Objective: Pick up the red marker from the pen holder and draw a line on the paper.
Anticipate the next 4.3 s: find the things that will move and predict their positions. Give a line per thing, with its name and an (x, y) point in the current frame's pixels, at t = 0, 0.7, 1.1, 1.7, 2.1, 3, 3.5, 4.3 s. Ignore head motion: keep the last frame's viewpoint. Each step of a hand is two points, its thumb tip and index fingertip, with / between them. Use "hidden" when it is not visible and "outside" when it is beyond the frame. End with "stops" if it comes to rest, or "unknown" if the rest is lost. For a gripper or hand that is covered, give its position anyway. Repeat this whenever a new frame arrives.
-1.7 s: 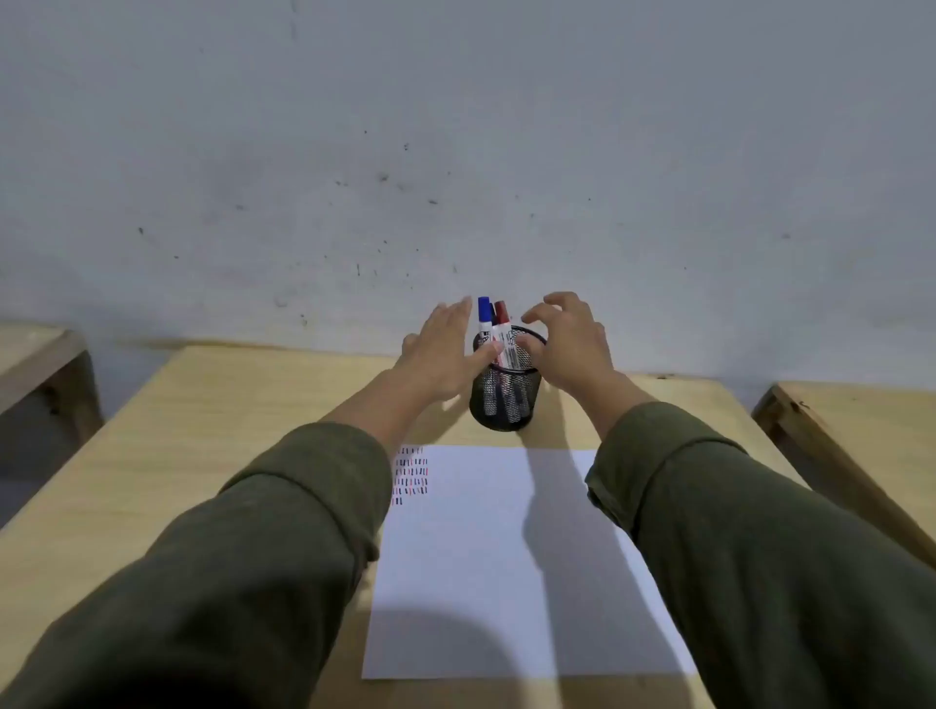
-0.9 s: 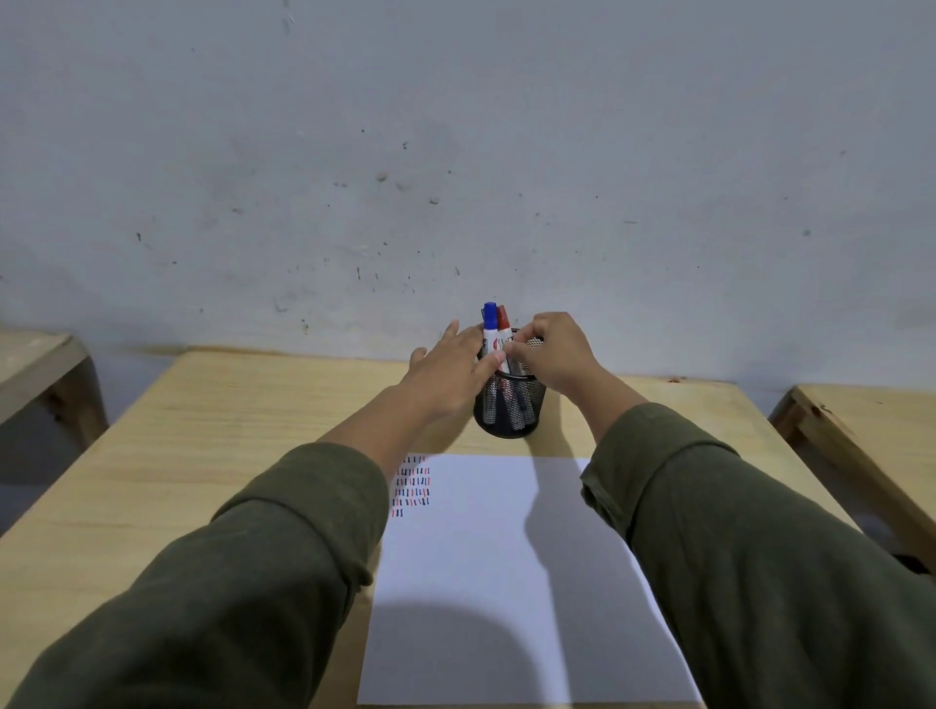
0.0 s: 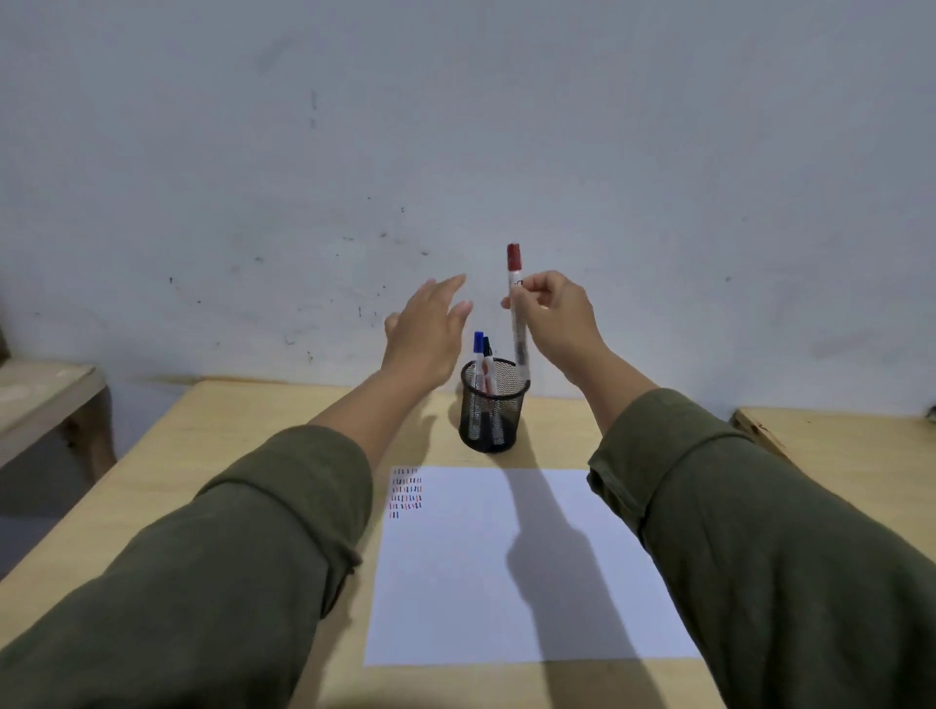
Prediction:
red marker: (518, 313) (489, 356) (554, 368) (564, 409) (512, 472) (462, 492) stops
red marker cap: (513, 257) (415, 345) (471, 361) (415, 403) (400, 439) (371, 508) stops
left hand: (464, 298)/(458, 272) (412, 332)/(426, 335) (469, 359)/(476, 350) (404, 385)/(419, 401) (372, 495)/(373, 500) (399, 524)/(370, 514) stops
right hand: (515, 288)/(515, 292) (507, 350)/(516, 343) (505, 345)/(492, 346) (514, 387)/(493, 387) (470, 459)/(456, 451) (425, 499)/(419, 495) stops

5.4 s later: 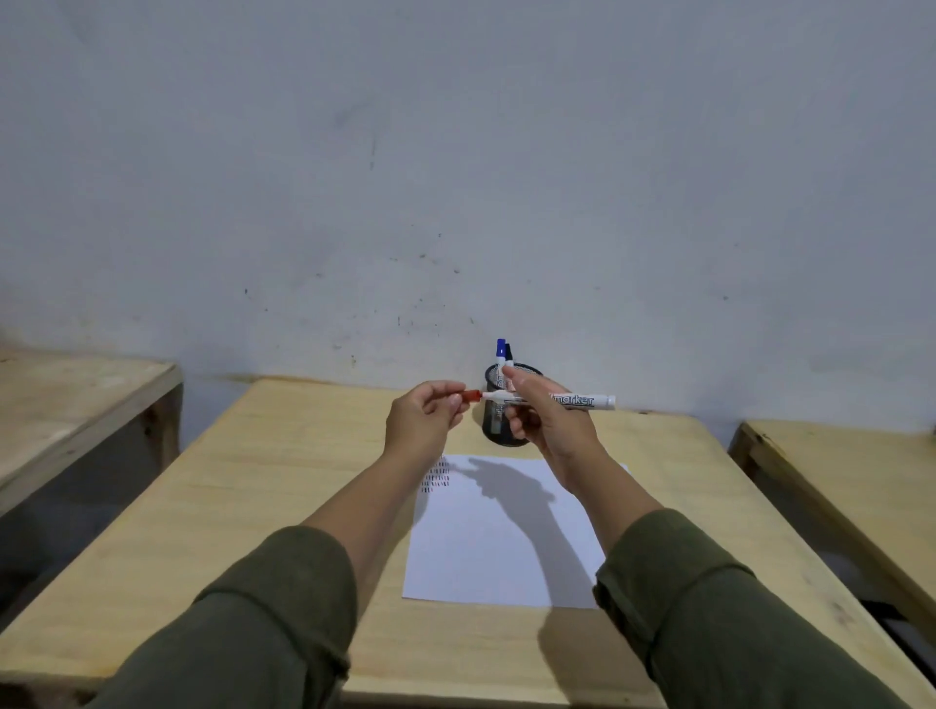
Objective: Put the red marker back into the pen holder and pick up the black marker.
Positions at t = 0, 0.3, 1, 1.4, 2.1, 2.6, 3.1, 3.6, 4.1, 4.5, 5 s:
red marker: (550, 399) (555, 395) (561, 401) (549, 389) (536, 336) (528, 343) (529, 361) (527, 359) (529, 376) (523, 385) hidden
red marker cap: (471, 396) (486, 392) (500, 394) (512, 351) (531, 287) (525, 301) (534, 327) (530, 325) (532, 347) (526, 350) hidden
left hand: (452, 400)/(461, 389) (471, 394)/(482, 384) (498, 392)/(502, 388) (490, 378)/(496, 374) (518, 304)/(515, 281) (512, 369)/(495, 349) (511, 371)/(500, 353) (511, 374)/(497, 356) stops
right hand: (510, 374)/(496, 379) (521, 375)/(504, 367) (525, 377)/(511, 362) (518, 371)/(508, 355) (531, 333)/(554, 294) (522, 333)/(560, 302) (523, 356)/(538, 331) (522, 350)/(535, 311) (524, 372)/(527, 339) (519, 369)/(518, 331) (513, 360)/(515, 339)

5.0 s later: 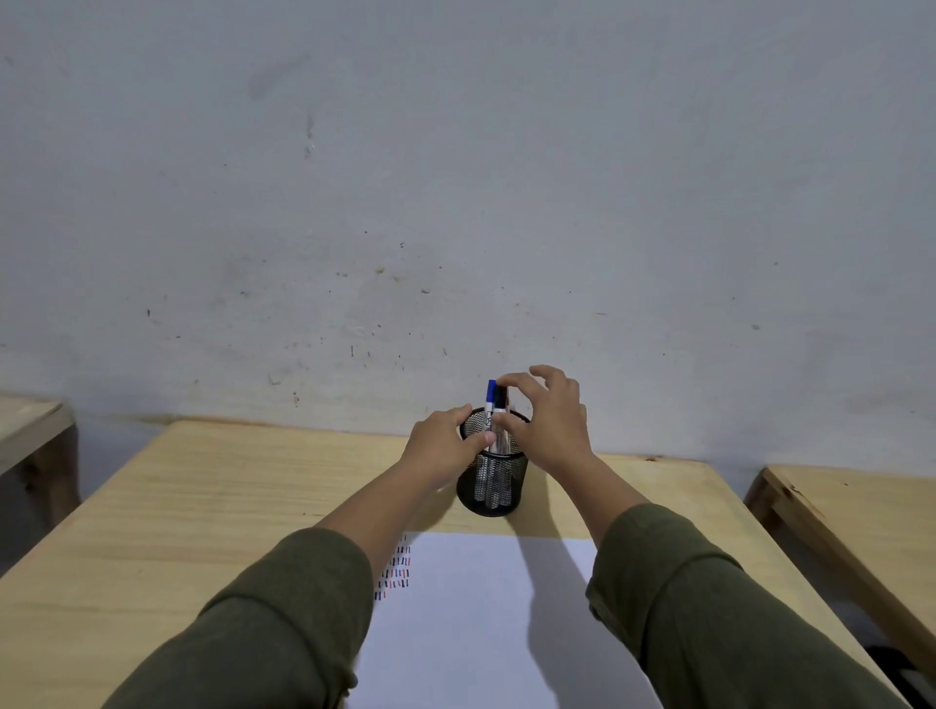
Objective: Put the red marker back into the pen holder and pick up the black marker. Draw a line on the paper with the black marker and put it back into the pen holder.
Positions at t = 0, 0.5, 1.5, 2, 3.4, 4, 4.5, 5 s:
black marker: (502, 439) (504, 416) (491, 397) (540, 412) (494, 523) (471, 555) (462, 570) (457, 571)
black marker cap: (502, 396) (510, 373) (415, 371) (448, 427) (327, 559) (324, 596) stops
left hand: (494, 431)/(469, 401) (484, 398)/(469, 376) (399, 365)/(408, 357) (447, 423)/(457, 412) (336, 564)/(339, 554) (376, 616)/(333, 606) stops
right hand: (496, 408)/(498, 380) (504, 394)/(527, 346) (502, 402)/(527, 359) (514, 398)/(509, 374) (478, 511)/(463, 495) (435, 546)/(433, 545) (419, 579)/(419, 580) (413, 580)/(413, 581)

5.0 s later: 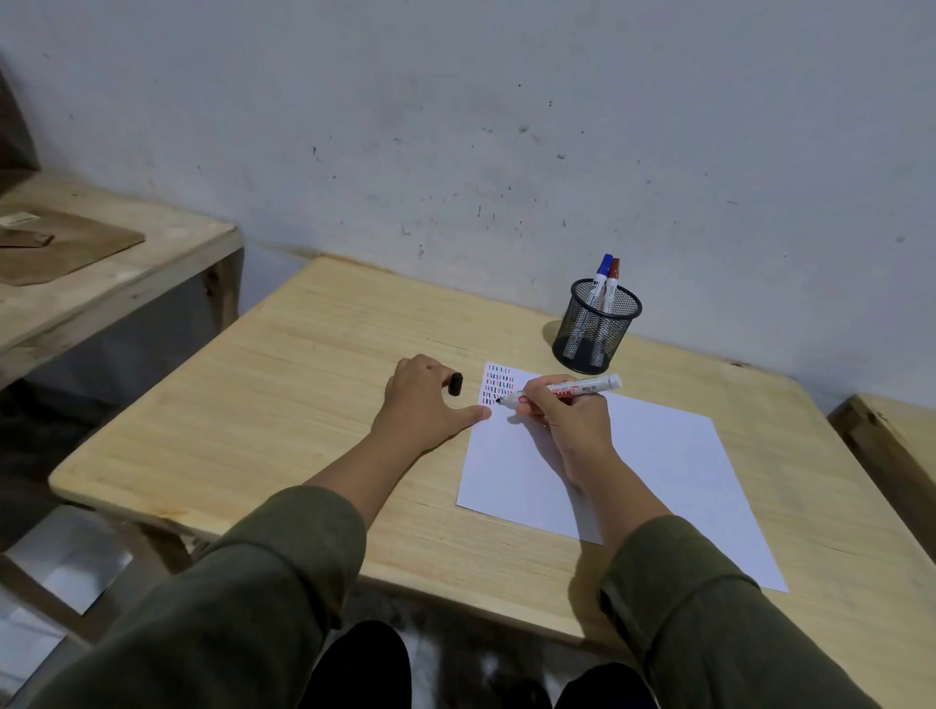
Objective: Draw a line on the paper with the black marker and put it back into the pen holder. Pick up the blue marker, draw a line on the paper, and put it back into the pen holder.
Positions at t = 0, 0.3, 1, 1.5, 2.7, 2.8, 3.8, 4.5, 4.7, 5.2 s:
black marker: (560, 390) (561, 391) (581, 387) (635, 329) (642, 323) (639, 327) (632, 297) (628, 268) (620, 282) (613, 311)
black marker cap: (455, 383) (455, 384) (450, 372) (527, 318) (569, 318) (566, 321) (630, 233) (641, 228) (632, 241) (628, 274)
left hand: (489, 410)/(455, 397) (490, 410)/(457, 396) (458, 377)/(465, 371) (518, 326)/(530, 312) (564, 318)/(575, 310) (561, 323)/(572, 314) (594, 243)/(599, 220) (588, 291)/(572, 268) (588, 293)/(573, 274) (587, 294)/(582, 274)
right hand: (525, 388)/(526, 388) (526, 390)/(524, 390) (556, 368)/(555, 371) (605, 311)/(609, 301) (622, 302)/(613, 295) (621, 305)/(612, 294) (631, 281)/(645, 246) (633, 260)/(650, 199) (626, 273)/(635, 221) (621, 287)/(630, 260)

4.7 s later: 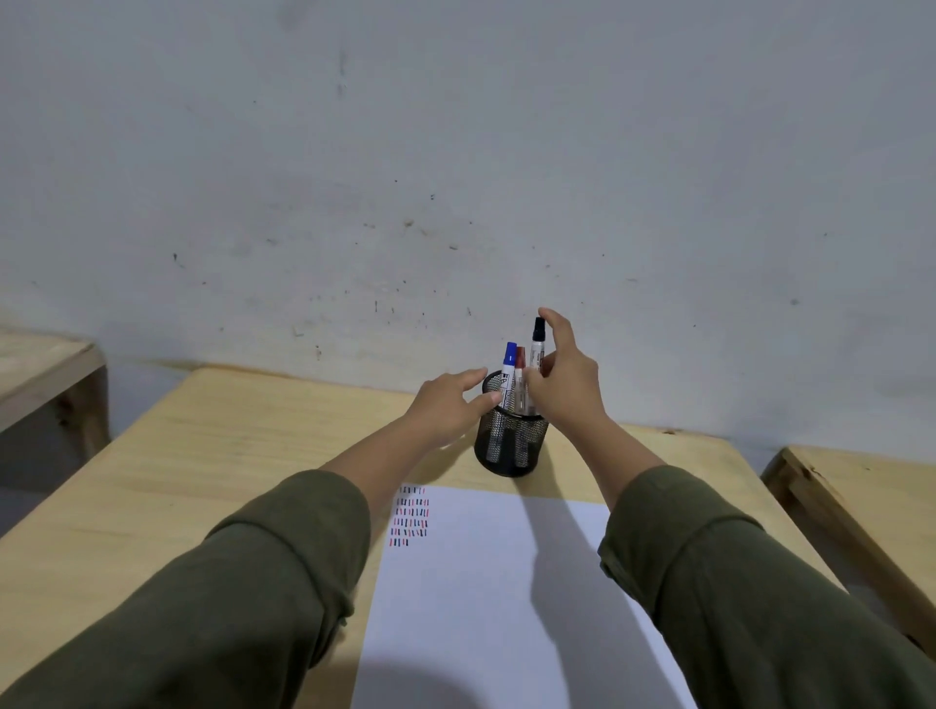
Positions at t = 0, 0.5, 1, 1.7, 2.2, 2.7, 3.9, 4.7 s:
black marker: (534, 374) (533, 402) hidden hidden (524, 427) stops
blue marker: (503, 398) (503, 398) (504, 398) (517, 363) (545, 400) (545, 424) (523, 537) (482, 550)
black marker cap: (540, 329) (543, 360) hidden hidden hidden hidden (531, 364) (531, 364)
blue marker cap: (510, 354) (510, 354) (516, 356) (534, 318) (504, 320) (452, 409) (355, 511) (352, 534)
left hand: (500, 392)/(485, 366) (499, 393)/(493, 367) (499, 393)/(490, 368) (497, 343)/(493, 328) (497, 301)/(518, 293) (443, 398)/(449, 392) (367, 518)/(363, 510) (396, 569)/(347, 546)
right hand: (537, 365)/(539, 309) (536, 378)/(542, 346) (518, 369)/(519, 333) (524, 337)/(554, 278) (507, 353)/(538, 278) (542, 395)/(554, 367) (480, 508)/(471, 484) (435, 534)/(433, 527)

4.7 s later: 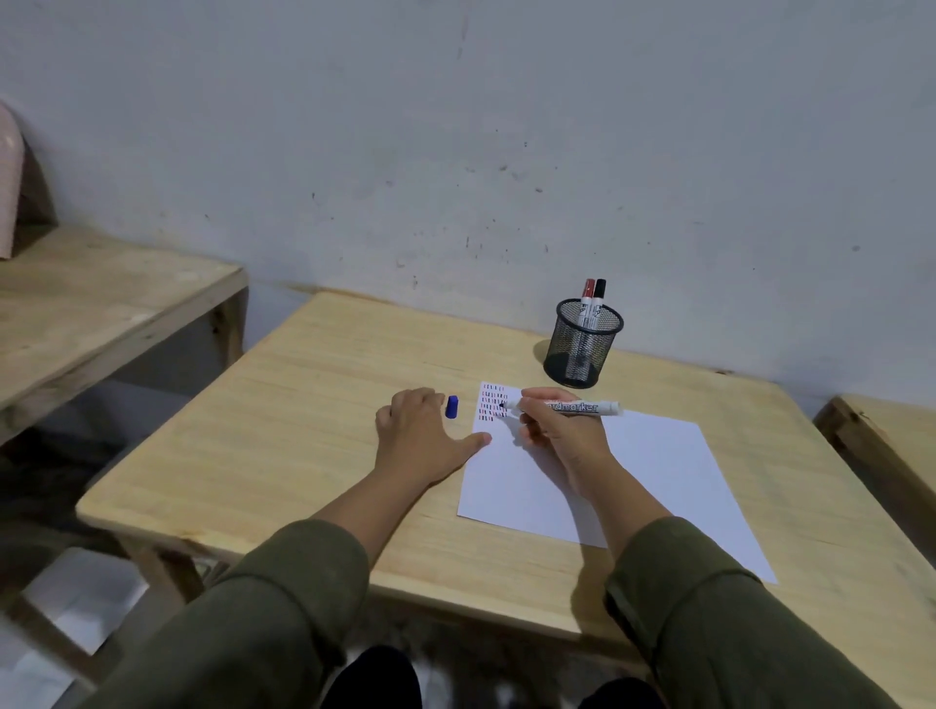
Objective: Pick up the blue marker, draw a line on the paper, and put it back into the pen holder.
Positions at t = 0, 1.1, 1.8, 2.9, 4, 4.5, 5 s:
blue marker: (560, 406) (550, 413) (563, 410) (653, 324) (652, 330) (596, 323) (632, 280)
blue marker cap: (452, 406) (452, 406) (452, 406) (572, 312) (582, 318) (555, 278) (658, 229)
left hand: (486, 431)/(446, 416) (487, 435)/(436, 401) (467, 403)/(458, 377) (554, 312)/(573, 301) (573, 303)/(575, 303) (545, 274)/(550, 266) (580, 286)/(573, 267)
right hand: (520, 403)/(518, 399) (515, 409)/(515, 411) (521, 404)/(519, 391) (627, 302)/(615, 283) (618, 301)/(601, 282) (624, 298)/(593, 306) (621, 270)/(671, 203)

